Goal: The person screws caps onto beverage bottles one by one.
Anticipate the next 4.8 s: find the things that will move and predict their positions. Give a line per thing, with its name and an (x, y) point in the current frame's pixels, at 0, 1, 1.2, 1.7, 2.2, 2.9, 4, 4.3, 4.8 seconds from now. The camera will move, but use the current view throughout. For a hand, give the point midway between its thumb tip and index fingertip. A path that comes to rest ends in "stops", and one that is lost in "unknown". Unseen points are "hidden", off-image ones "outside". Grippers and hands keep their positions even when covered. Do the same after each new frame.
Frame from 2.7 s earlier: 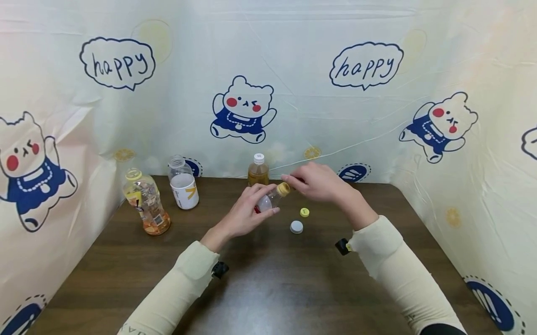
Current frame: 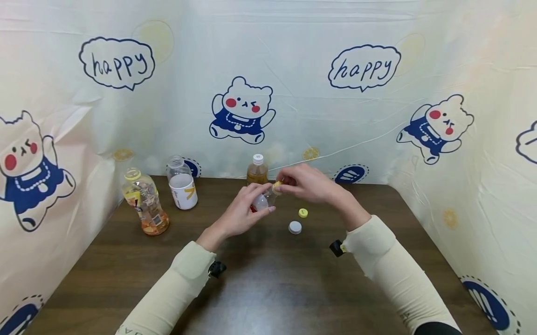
clear cola bottle with red label: (260, 202) (253, 196) (244, 186) (228, 174) stops
golden yellow cola cap: (277, 187) (269, 181) (253, 167) (226, 145) (225, 140) stops
clear bottle with white label: (182, 186) (182, 186) (182, 186) (182, 186) (182, 186) hidden (190, 183) (197, 187) (200, 189)
left hand: (266, 197) (258, 191) (247, 178) (226, 156) (223, 149) (184, 152) (179, 171) (185, 174) (189, 177)
right hand: (267, 189) (264, 189) (272, 193) (282, 211) (279, 220) (279, 227) stops

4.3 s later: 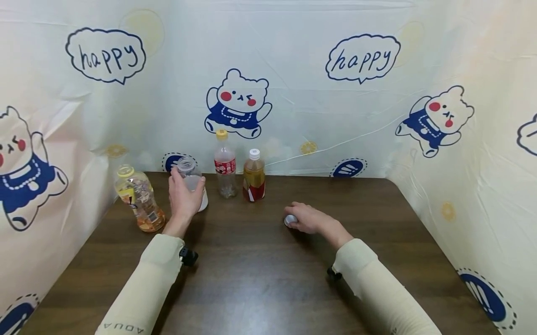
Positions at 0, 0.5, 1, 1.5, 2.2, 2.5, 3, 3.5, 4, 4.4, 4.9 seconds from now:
clear bottle with white label: (192, 183) (195, 186) (201, 192) (214, 196) (232, 198) (239, 196) (248, 198) (254, 201) (256, 203) stops
wide white bottle cap: (290, 220) (290, 219) (289, 218) (291, 210) (288, 197) (287, 193) (281, 187) (274, 186) (272, 189) stops
left hand: (180, 171) (184, 174) (192, 177) (207, 182) (231, 187) (236, 190) (246, 195) (252, 197) (256, 199) stops
right hand: (278, 222) (278, 222) (277, 222) (279, 212) (276, 201) (276, 197) (268, 190) (262, 191) stops

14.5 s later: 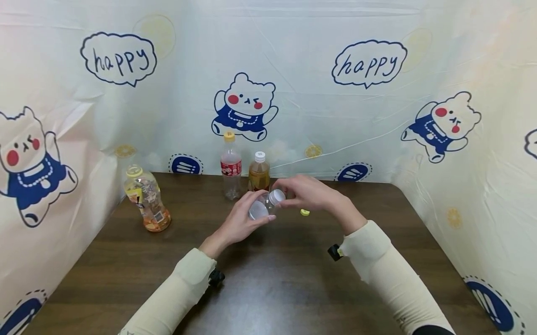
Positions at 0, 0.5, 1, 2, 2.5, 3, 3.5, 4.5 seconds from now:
clear bottle with white label: (261, 207) (261, 208) (260, 205) (241, 194) stops
wide white bottle cap: (278, 196) (278, 196) (274, 194) (241, 168) stops
bottle with yellow-orange label: (147, 199) (147, 199) (147, 199) (147, 199) (147, 199) (147, 199) (150, 199) (210, 204)
left hand: (263, 204) (263, 205) (261, 201) (232, 178) (189, 180) (125, 172) (139, 182) (210, 189)
right hand: (267, 201) (265, 200) (264, 194) (289, 203) (297, 200) (294, 204) (293, 211) (295, 212)

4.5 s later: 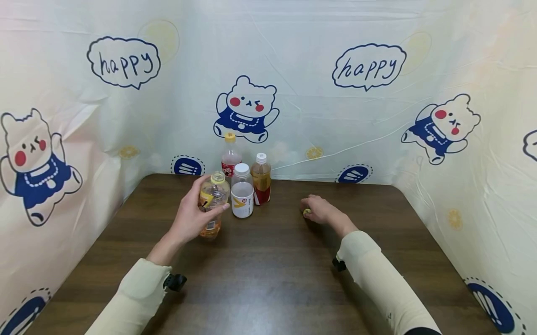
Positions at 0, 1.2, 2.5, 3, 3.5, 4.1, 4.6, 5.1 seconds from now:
bottle with yellow-orange label: (212, 204) (257, 201) (263, 199) (266, 200) stops
lemon yellow bottle cap: (306, 213) (308, 212) (287, 182) (281, 186) stops
left hand: (212, 190) (255, 198) (263, 195) (266, 197) stops
right hand: (296, 213) (297, 213) (277, 186) (271, 188) (270, 190) (269, 190) (271, 192) (275, 191)

